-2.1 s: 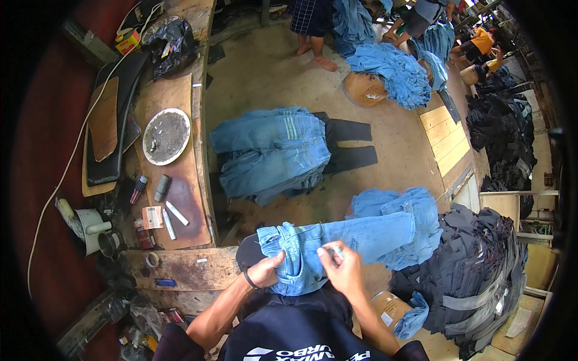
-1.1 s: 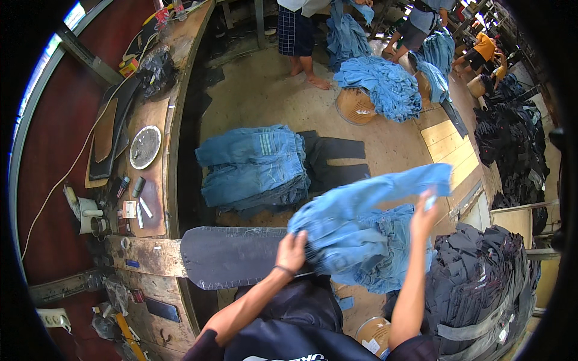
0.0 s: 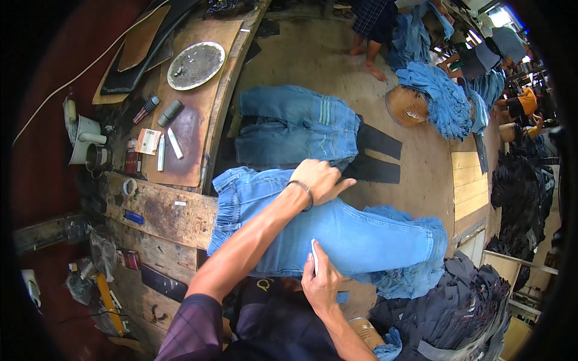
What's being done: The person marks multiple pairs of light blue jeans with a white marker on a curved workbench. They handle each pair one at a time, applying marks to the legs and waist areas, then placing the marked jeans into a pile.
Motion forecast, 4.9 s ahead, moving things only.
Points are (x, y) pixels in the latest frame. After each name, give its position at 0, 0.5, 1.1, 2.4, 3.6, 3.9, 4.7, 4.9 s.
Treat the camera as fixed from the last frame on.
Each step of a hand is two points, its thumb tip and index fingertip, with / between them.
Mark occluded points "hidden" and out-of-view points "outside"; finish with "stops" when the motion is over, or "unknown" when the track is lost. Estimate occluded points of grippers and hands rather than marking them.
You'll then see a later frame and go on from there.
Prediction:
white marker: (315, 256) (316, 261) (317, 265) (324, 261) (347, 257) (339, 259) (329, 270) (332, 266)
left hand: (352, 189)/(324, 191) (352, 184)/(328, 186) (349, 181)/(328, 185) (345, 182)/(329, 186) (306, 261)/(306, 255) (312, 260)/(309, 261) (304, 268)/(312, 251) (305, 271)/(311, 251)
right hand: (312, 256)/(319, 241) (313, 256)/(318, 242) (314, 262)/(318, 248) (318, 260)/(322, 247) (334, 251)/(338, 258) (330, 254)/(332, 265) (325, 273)/(329, 272) (330, 264)/(335, 264)

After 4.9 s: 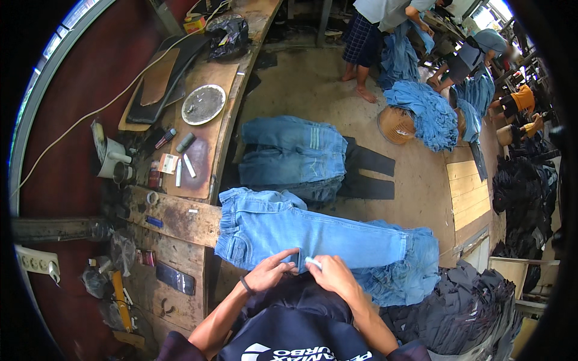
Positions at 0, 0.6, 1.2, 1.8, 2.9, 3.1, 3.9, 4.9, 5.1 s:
white marker: (313, 263) (414, 236) (498, 261) (500, 184) (500, 266) (430, 237) (425, 119) (400, 257) (399, 255)
light blue jeans: (303, 235) (295, 235) (426, 215) (421, 204) (383, 220) (333, 196) (380, 160) (297, 152) (297, 152)
left hand: (290, 265)/(296, 251) (245, 216)/(235, 224) (422, 192)/(418, 192) (367, 196)/(357, 209) (367, 169)/(355, 172) (359, 150)/(333, 142) (396, 180)/(395, 175) (305, 220)/(298, 210) (333, 227)/(332, 217)
right hand: (311, 260)/(317, 262) (412, 229)/(411, 233) (496, 254)/(498, 258) (493, 173)/(488, 180) (493, 255)/(489, 261) (425, 232)/(425, 241) (408, 117)/(406, 124) (397, 254)/(401, 255) (396, 255)/(400, 256)

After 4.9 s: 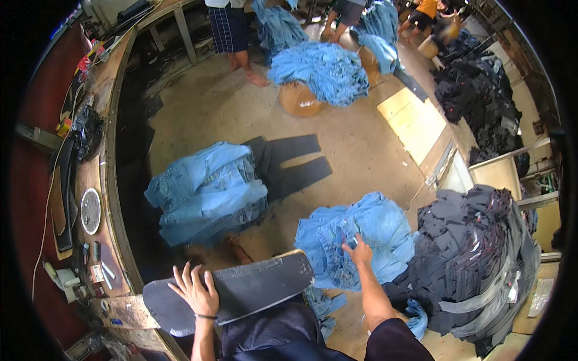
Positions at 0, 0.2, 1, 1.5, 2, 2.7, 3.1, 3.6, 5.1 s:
white marker: (355, 241) (352, 239) (330, 240) (307, 241) (199, 260) (266, 294) (230, 306) (223, 298) (230, 302)
light blue jeans: (352, 239) (354, 240) (309, 276) (298, 281) (236, 292) (229, 294) stops
left hand: (209, 274)/(200, 267) (234, 272)/(227, 263) (287, 310)/(283, 300) (267, 314)/(273, 307) (191, 327)/(184, 318) (200, 284)/(197, 262) (219, 280)/(216, 273) stops
right hand: (349, 240)/(356, 237) (350, 241)/(355, 239) (293, 254)/(297, 245) (287, 248)/(297, 245) (190, 264)/(197, 258) (261, 293)/(263, 283) (228, 303)/(226, 293) (223, 295)/(217, 284) (229, 300)/(225, 288)

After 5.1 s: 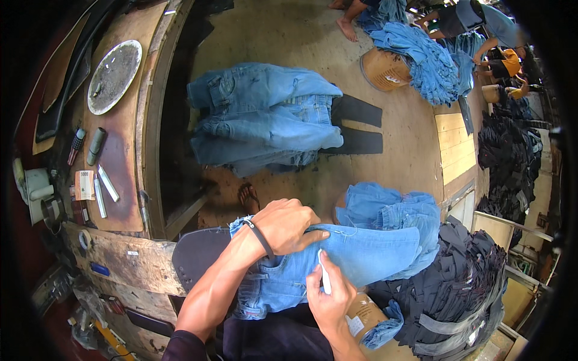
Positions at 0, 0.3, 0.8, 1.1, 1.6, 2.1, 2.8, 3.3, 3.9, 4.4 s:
white marker: (324, 272) (328, 267) (328, 266) (332, 267) (332, 269) (331, 282) (331, 276) (332, 272) (335, 277) (354, 276)
left hand: (324, 237)/(307, 231) (324, 232)/(307, 227) (324, 231)/(306, 227) (324, 231)/(305, 227) (323, 230)/(305, 228) (333, 239)/(323, 227) (333, 233)/(315, 229) (333, 233)/(315, 229) (332, 233)/(314, 230) (325, 232)/(312, 226)
right hand: (319, 268)/(324, 252) (320, 265)/(325, 250) (323, 265)/(328, 248) (324, 264)/(330, 248) (325, 264)/(331, 248) (323, 275)/(332, 262) (323, 270)/(329, 255) (324, 270)/(332, 254) (327, 269)/(334, 254) (345, 273)/(354, 258)

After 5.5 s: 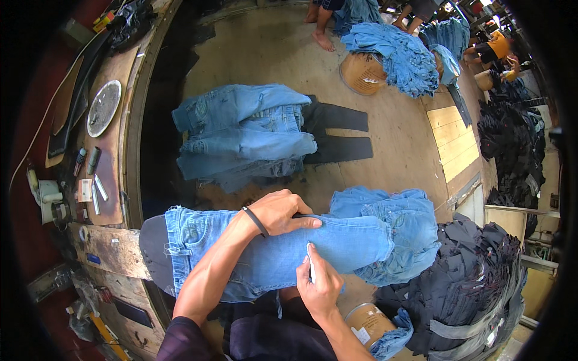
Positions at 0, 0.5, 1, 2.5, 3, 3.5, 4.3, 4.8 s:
white marker: (312, 264) (312, 280) (315, 261) (316, 274) (314, 274) (354, 260) (345, 256) (332, 258)
light blue jeans: (278, 253) (275, 252) (274, 251) (275, 252) (275, 253) (269, 253) (309, 247) (310, 246)
left hand: (319, 228)/(305, 222) (321, 217)/(299, 215) (321, 217)/(304, 212) (322, 216)/(309, 211) (322, 215)/(307, 212) (216, 214)/(203, 218) (288, 268)/(283, 254) (293, 262)/(296, 256)
right hand: (307, 262)/(311, 249) (308, 278)/(312, 262) (310, 259)/(315, 244) (309, 269)/(313, 255) (308, 268)/(311, 252) (349, 257)/(352, 247) (325, 249)/(334, 257) (325, 252)/(325, 263)

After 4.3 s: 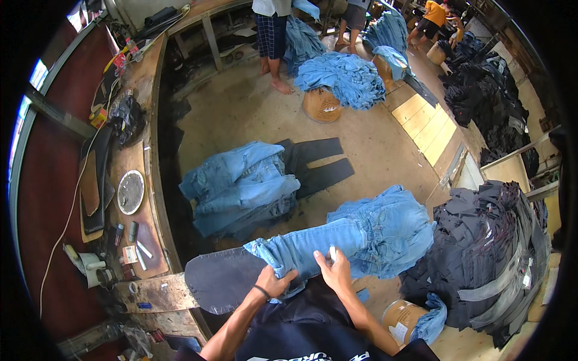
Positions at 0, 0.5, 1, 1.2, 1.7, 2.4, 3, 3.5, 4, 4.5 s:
white marker: (333, 254) (323, 257) (328, 259) (316, 267) (322, 269) (318, 269) (316, 265) (294, 263) (288, 267) (264, 288)
light blue jeans: (303, 253) (303, 252) (306, 252) (306, 251) (303, 252) (304, 253) (281, 258) (282, 257) (279, 258) (278, 260)
left hand: (294, 273)/(290, 266) (297, 268)/(299, 264) (295, 274)/(298, 269) (298, 275)/(299, 266) (290, 278)/(295, 277) (298, 276)/(303, 277) (256, 264)/(262, 255) (269, 268)/(273, 263) (259, 280)/(265, 269) (257, 287)/(265, 279)
right hand: (315, 252)/(326, 257) (316, 253)/(321, 263) (315, 257)/(320, 266) (305, 269)/(309, 271) (319, 264)/(323, 266) (315, 269)/(322, 269) (300, 261)/(312, 268) (282, 260)/(287, 273) (283, 270)/(287, 268) (259, 290)/(260, 277)

